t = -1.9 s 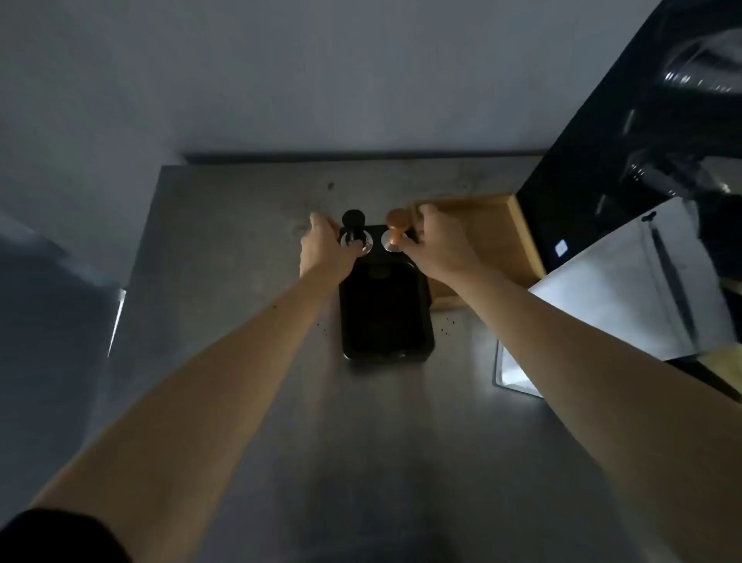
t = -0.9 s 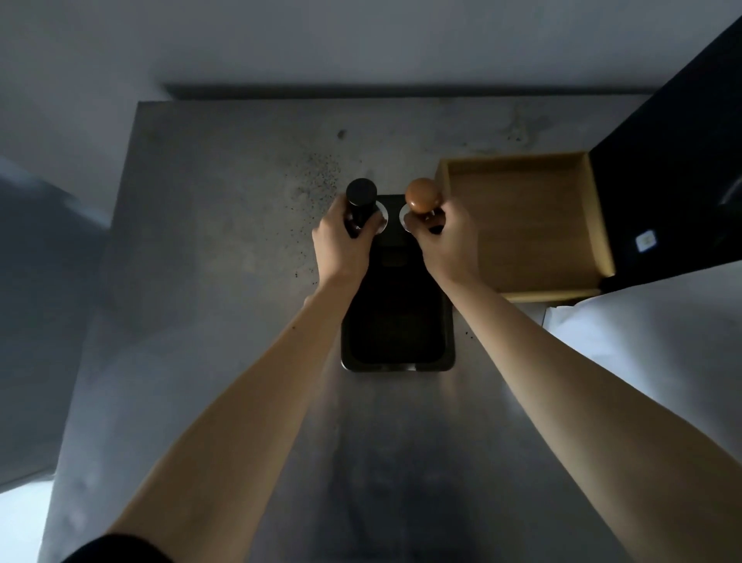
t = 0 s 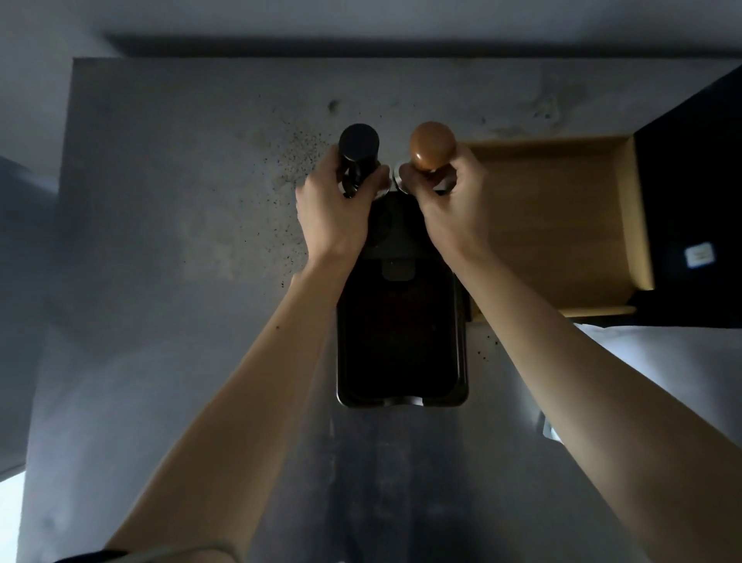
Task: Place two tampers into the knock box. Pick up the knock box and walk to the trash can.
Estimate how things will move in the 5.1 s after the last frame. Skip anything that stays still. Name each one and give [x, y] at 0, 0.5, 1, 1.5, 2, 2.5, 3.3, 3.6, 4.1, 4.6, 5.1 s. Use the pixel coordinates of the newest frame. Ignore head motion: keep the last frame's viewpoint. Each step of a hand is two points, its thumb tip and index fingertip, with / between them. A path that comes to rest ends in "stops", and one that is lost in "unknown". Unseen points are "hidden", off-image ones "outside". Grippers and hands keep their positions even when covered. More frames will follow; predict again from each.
wooden-handled coffee tamper: [429, 159] [424, 153] [419, 164] [419, 167] [412, 168] stops
black knock box: [401, 302] [401, 302] [401, 302] [401, 302] [401, 302] [399, 299] [393, 379] [419, 461] outside outside outside
left hand: [382, 165]/[362, 159] [388, 161]/[366, 157] [390, 170]/[370, 163] [386, 169]/[370, 167] [367, 202]/[340, 172] [351, 294]/[342, 266] [320, 383]/[309, 335] [344, 473]/[334, 408] outside outside outside
right hand: [402, 172]/[419, 170] [400, 162]/[417, 158] [399, 170]/[416, 162] [402, 176]/[423, 157] [424, 200]/[450, 172] [435, 322]/[447, 290] [465, 413]/[470, 369] [504, 513]/[495, 459] outside outside outside

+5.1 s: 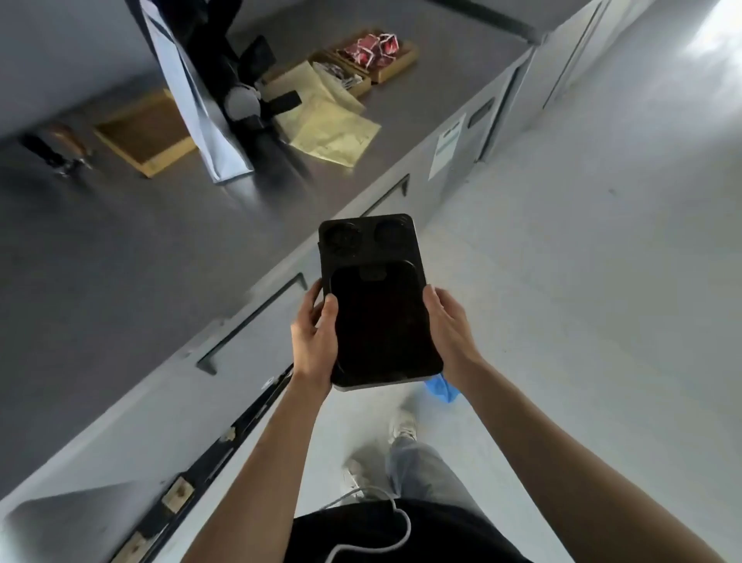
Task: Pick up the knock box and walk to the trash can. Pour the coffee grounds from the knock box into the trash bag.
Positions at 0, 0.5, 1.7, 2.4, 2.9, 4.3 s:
black knock box: [378, 301] [525, 320] [496, 320] [459, 345] [455, 349] [484, 365]
blue plastic trash bag: [442, 388] [442, 388] [442, 388] [442, 388] [442, 388] [434, 375]
left hand: [334, 297]/[331, 276] [491, 305]/[493, 286] [474, 325]/[464, 317] [437, 343]/[437, 335] [440, 335]/[445, 331] [431, 355]/[427, 354]
right hand: [428, 286]/[414, 298] [585, 318]/[560, 320] [556, 332]/[549, 332] [491, 356]/[493, 355] [491, 336]/[480, 340] [518, 364]/[505, 369]

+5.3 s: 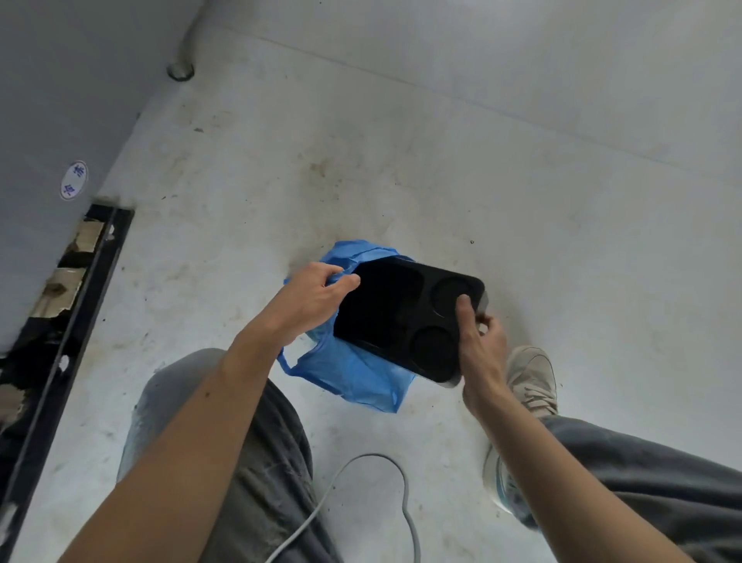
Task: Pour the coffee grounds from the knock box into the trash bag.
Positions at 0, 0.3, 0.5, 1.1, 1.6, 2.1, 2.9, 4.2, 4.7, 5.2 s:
black knock box: [403, 318] [397, 304] [374, 297] [368, 333] [382, 355] [379, 340] [375, 348] [383, 334] stops
blue plastic trash bag: [350, 337] [347, 329] [352, 331] [367, 284] [337, 303] [324, 297] [318, 298] stops
left hand: [358, 275]/[331, 294] [363, 267]/[382, 275] [337, 246]/[363, 265] [354, 337]/[352, 335] [367, 362]/[360, 350] [367, 359]/[362, 341] [359, 361]/[355, 343] [369, 355]/[363, 339] stops
right hand: [460, 296]/[461, 315] [384, 293]/[428, 277] [365, 317]/[404, 279] [348, 383]/[349, 333] [350, 286]/[378, 267] [344, 259]/[378, 231] [325, 314]/[345, 288] [339, 251]/[366, 223] [356, 222]/[391, 192] [351, 261]/[378, 233]

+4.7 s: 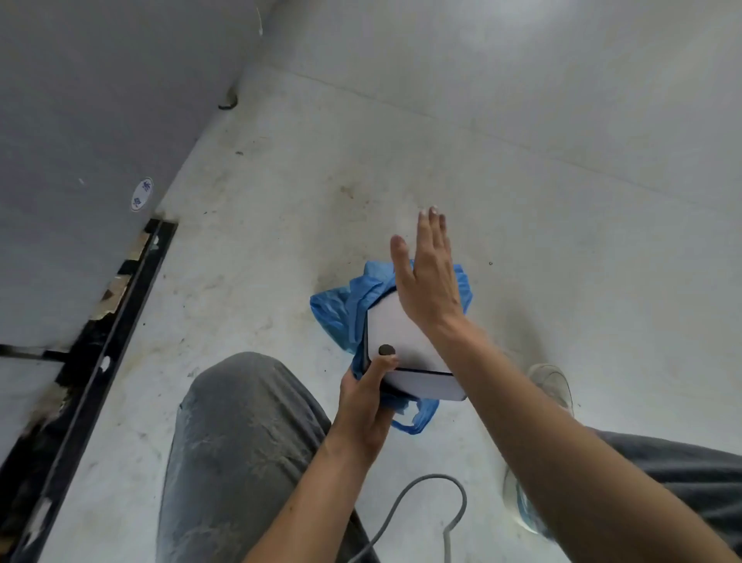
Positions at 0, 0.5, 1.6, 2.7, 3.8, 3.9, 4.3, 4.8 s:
black knock box: [413, 341] [417, 344] [416, 342] [419, 334] [401, 329] [399, 329] [395, 320] [460, 284]
blue plastic trash bag: [359, 305] [360, 303] [358, 306] [363, 301] [356, 300] [355, 300] [374, 341] [365, 340]
left hand: [402, 362]/[395, 348] [402, 362]/[395, 346] [401, 364]/[398, 347] [404, 360]/[395, 341] [382, 345]/[380, 339] [381, 341]/[380, 337] [344, 317]/[382, 323] [331, 340]/[343, 341]
right hand: [399, 238]/[428, 213] [390, 274]/[411, 250] [377, 271]/[396, 236] [405, 281]/[423, 258] [405, 390]/[388, 329] [407, 386]/[388, 329] [411, 358]/[403, 303] [517, 263]/[508, 244]

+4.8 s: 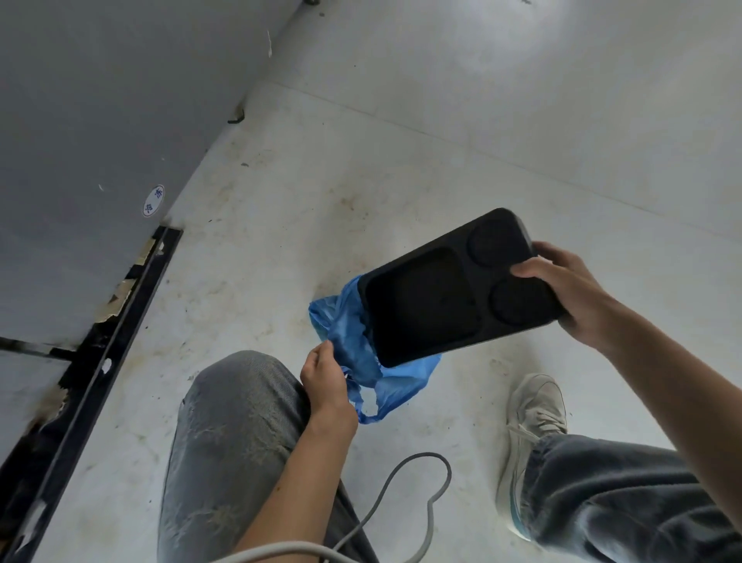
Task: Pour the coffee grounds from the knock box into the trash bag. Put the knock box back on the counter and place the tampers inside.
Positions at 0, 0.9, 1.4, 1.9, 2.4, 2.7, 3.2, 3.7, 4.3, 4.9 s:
black knock box: [457, 290] [449, 299] [519, 195] hidden hidden hidden hidden hidden hidden hidden
blue plastic trash bag: [362, 348] [373, 324] [373, 324] [373, 324] [373, 324] [373, 324] [373, 324] [373, 324] hidden hidden
left hand: [333, 343]/[344, 343] [365, 284]/[382, 283] [403, 183]/[420, 190] unknown
right hand: [510, 270]/[501, 253] [520, 277]/[492, 282] [649, 95]/[583, 132] unknown

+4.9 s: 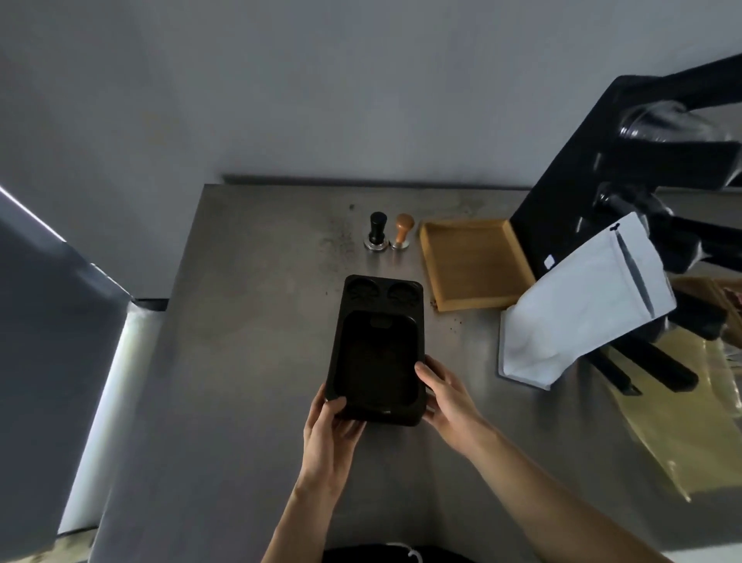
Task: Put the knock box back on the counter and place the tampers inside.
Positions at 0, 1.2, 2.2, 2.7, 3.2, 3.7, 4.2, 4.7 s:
black-handled coffee tamper: [377, 231] [377, 231] [377, 231] [377, 231] [377, 232] [373, 227] [374, 226] [372, 249]
wooden-handled coffee tamper: [402, 231] [402, 231] [402, 231] [401, 231] [400, 232] [397, 226] [400, 226] [404, 247]
black knock box: [378, 349] [393, 317] stops
left hand: [346, 401]/[342, 380] [380, 351]/[382, 355] [353, 223]/[357, 240] [370, 236]/[351, 217] [388, 232]/[380, 222] [385, 227]/[376, 218] [387, 229]/[378, 218] [385, 251]/[374, 241]
right hand: [413, 365]/[415, 357] [433, 318]/[428, 314] [400, 227]/[420, 210] [395, 232]/[407, 213] [391, 234]/[398, 223] [387, 226]/[394, 218] [389, 230]/[399, 220] [394, 253]/[402, 241]

